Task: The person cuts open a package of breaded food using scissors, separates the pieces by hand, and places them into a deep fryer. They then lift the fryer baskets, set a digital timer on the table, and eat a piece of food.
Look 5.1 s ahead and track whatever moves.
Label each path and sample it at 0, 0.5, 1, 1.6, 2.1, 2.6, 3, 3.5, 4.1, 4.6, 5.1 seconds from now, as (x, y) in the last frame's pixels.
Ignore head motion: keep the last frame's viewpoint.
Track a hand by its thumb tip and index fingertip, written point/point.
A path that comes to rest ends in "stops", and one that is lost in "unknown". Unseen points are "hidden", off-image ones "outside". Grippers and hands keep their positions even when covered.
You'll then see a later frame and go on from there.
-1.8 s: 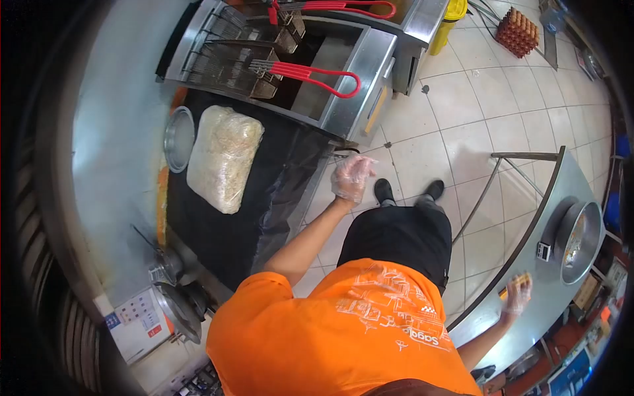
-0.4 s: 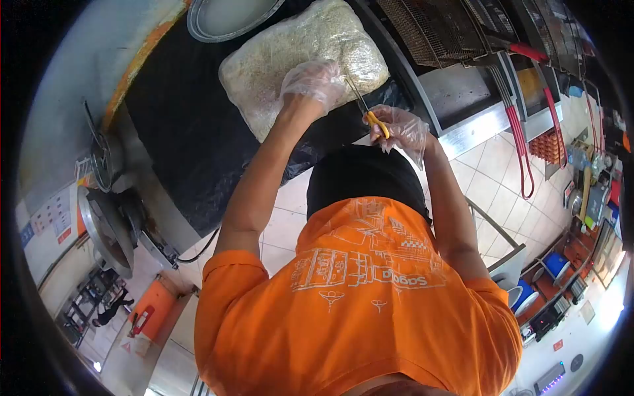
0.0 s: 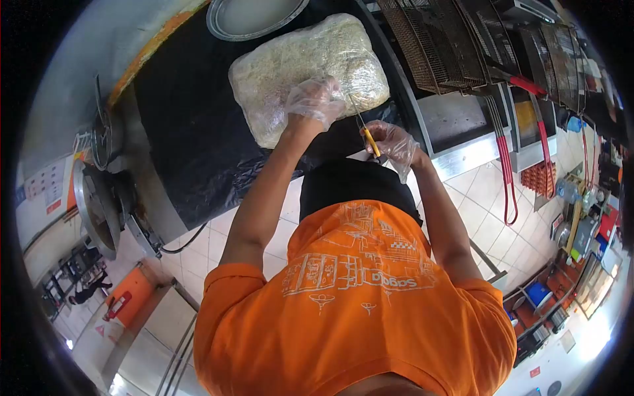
yellow-handled scissors: (364, 129) (360, 107) (354, 90) (339, 45) outside (329, 10) (361, 45) (347, 46) (332, 50) (296, 61) (262, 79)
plastic-wrapped package of breaded food: (308, 79) (315, 80) (311, 82) (304, 87) (302, 84) (289, 88) (291, 87) (284, 92) (280, 95) (269, 107) (264, 111)
left hand: (336, 99)/(334, 83) (345, 90)/(330, 85) (343, 88)/(332, 88) (331, 97)/(328, 98) (327, 96)/(327, 97) (326, 93)/(323, 95) (323, 71)/(321, 71) (329, 68)/(324, 67) (335, 70)/(327, 65) (324, 87)/(329, 83) (337, 95)/(329, 90)
right hand: (369, 143)/(361, 131) (364, 122)/(356, 112) (356, 101)/(348, 94) (336, 41)/(331, 46) outside/(331, 1) (338, 18)/(329, 6) (375, 48)/(370, 51) (351, 42)/(353, 50) (344, 50)/(336, 52) (293, 52)/(302, 56) (254, 69)/(265, 74)

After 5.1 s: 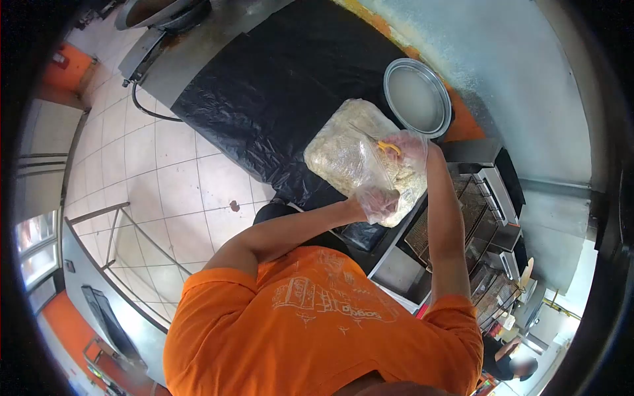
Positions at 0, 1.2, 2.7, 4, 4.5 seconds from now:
yellow-handled scissors: (377, 143) (390, 140) (342, 123) (395, 210) (369, 240)
plastic-wrapped package of breaded food: (367, 161) (367, 160) (353, 153) (382, 167) (382, 171)
left hand: (393, 204)/(392, 196) (349, 140)/(353, 132) (336, 149)/(335, 146) (396, 149)/(401, 140) (404, 125)/(402, 121)
right hand: (386, 134)/(381, 142) (408, 150)/(392, 144) (348, 127)/(347, 128) (394, 211)/(384, 206) (359, 255)/(366, 243)

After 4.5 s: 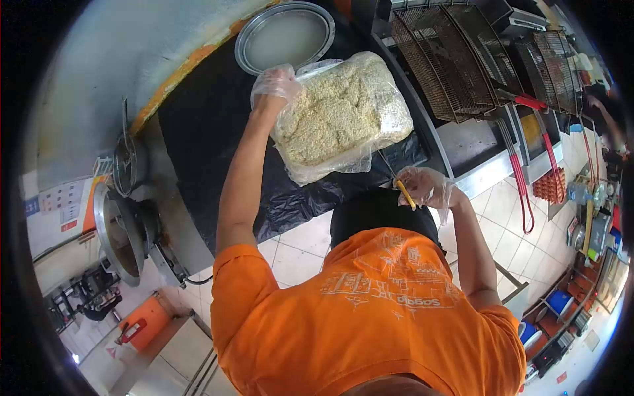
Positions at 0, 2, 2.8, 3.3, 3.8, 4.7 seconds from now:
yellow-handled scissors: (396, 179) (350, 46) (420, 162) (405, 125) hidden hidden
left hand: (294, 77)/(290, 76) (267, 83)/(270, 81) (312, 112)/(306, 106) (368, 154)/(361, 151) (375, 161)/(373, 156) (369, 183)/(368, 182)
right hand: (402, 200)/(398, 183) (345, 52)/(346, 53) (428, 167)/(419, 156) (420, 113)/(418, 107) (396, 133)/(390, 124) (386, 164)/(384, 158)

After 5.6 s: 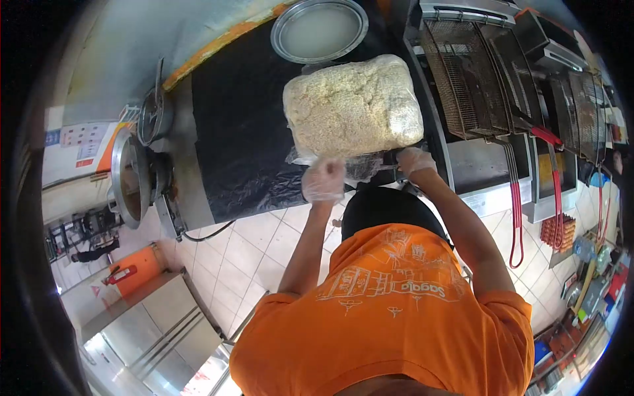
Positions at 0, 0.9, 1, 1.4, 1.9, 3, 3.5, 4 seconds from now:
rounded breaded chicken piece: hidden hidden hidden hidden (318, 111) (322, 95) (334, 95) (320, 87)
long breaded chicken piece: hidden hidden hidden hidden (352, 110) (352, 99) (364, 105) (353, 109)
left hand: (343, 158)/(337, 161) (309, 183)/(308, 183) (302, 172)/(301, 174) (325, 121)/(309, 102) (324, 124)/(316, 106) (324, 103)/(317, 87) (333, 98)/(338, 74) (319, 84)/(322, 65)
right hand: (408, 159)/(407, 156) (368, 122)/(377, 117) (363, 114)/(370, 105) (350, 102)/(331, 91) (354, 105)/(351, 96) (357, 95)/(345, 84) (362, 88)/(358, 81) (347, 109)/(350, 90)

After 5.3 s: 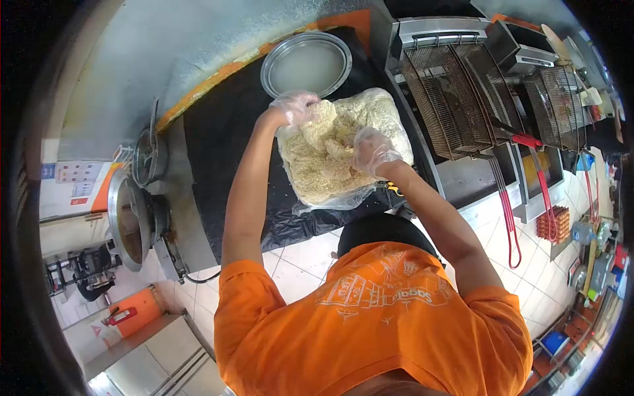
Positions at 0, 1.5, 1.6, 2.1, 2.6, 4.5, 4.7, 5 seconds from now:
rounded breaded chicken piece: (319, 121) (309, 136) (308, 137) (328, 129) (316, 122) hidden (582, 102) (572, 102)
long breaded chicken piece: (345, 150) (340, 155) (339, 155) (349, 146) (347, 144) hidden (573, 124) (569, 127)
left hand: (317, 117)/(316, 103) (322, 129)/(324, 106) (321, 128)/(325, 106) (322, 131)/(336, 116) (314, 128)/(319, 99) unknown
right hand: (352, 155)/(356, 141) (357, 157)/(353, 145) (358, 157)/(353, 146) (365, 143)/(349, 131) (359, 137)/(356, 124) unknown

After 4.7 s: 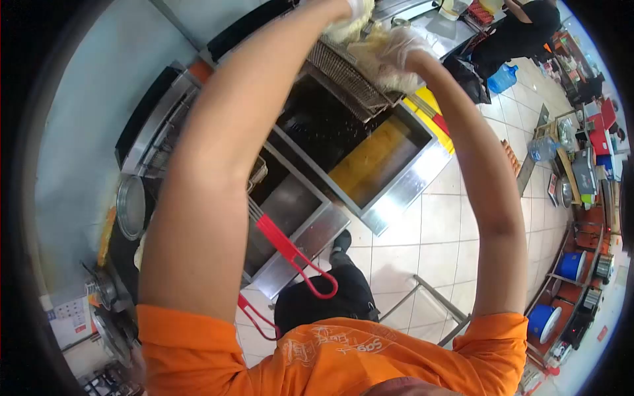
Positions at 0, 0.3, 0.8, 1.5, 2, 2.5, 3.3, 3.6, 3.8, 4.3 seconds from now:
rounded breaded chicken piece: (349, 22) (341, 38) (316, 50) (271, 79) (274, 134) (312, 145) (302, 136) (296, 125) (303, 123) (309, 121)
long breaded chicken piece: (381, 59) (372, 72) (364, 82) (320, 107) (320, 149) (349, 168) (335, 158) (321, 145) (326, 144) (332, 145)
wire fryer basket with red handle: (354, 77) (354, 77) (354, 77) (313, 64) (305, 120) (333, 141) (316, 131) (312, 125) (312, 126) (318, 131)
left hand: (353, 3)/outside (340, 13)/(338, 6) (145, 97)/(138, 66) (199, 364)/(200, 361) (208, 372)/(210, 369) (209, 347)/(208, 347) (250, 327)/(240, 329) (244, 334)/(239, 336) (252, 348)/(251, 348) (271, 307)/(268, 305)
right hand: (369, 51)/(367, 41) (365, 63)/(365, 46) (436, 91)/(443, 88) (421, 126)/(423, 122) (374, 172)/(382, 174) (392, 196)/(397, 195) (376, 175)/(383, 174) (356, 161)/(364, 159) (354, 166)/(360, 164) (442, 171)/(436, 175)

